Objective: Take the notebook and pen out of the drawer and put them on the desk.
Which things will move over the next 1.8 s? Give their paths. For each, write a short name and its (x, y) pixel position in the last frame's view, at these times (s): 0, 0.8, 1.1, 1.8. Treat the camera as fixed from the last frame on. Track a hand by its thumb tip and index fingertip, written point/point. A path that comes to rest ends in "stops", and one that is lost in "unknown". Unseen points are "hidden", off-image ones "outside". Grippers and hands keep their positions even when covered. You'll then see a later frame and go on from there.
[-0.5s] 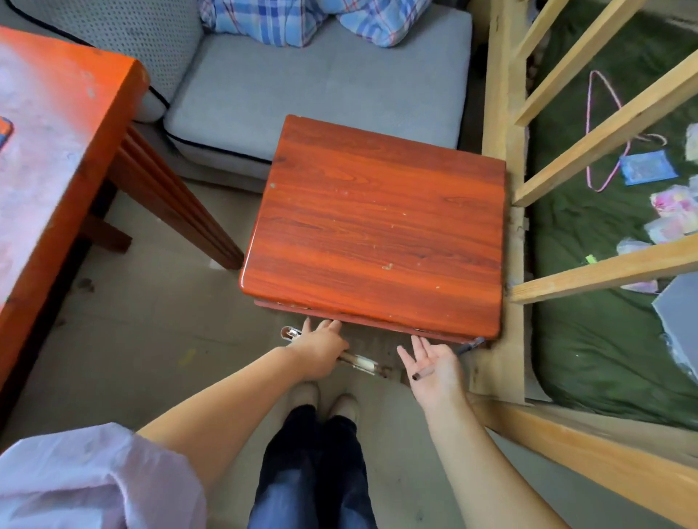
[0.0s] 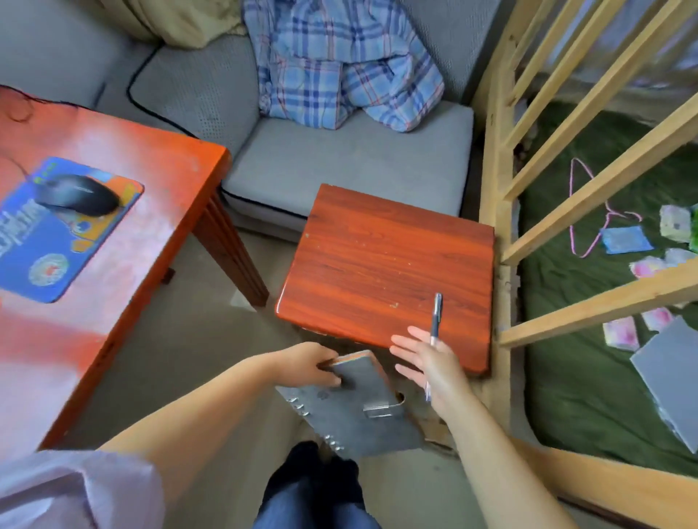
gray ring-binder notebook: (351, 407) outside outside outside
black pen: (433, 344) outside outside outside
left hand: (336, 380)/(328, 378) outside outside outside
right hand: (412, 343)/(405, 329) outside outside outside

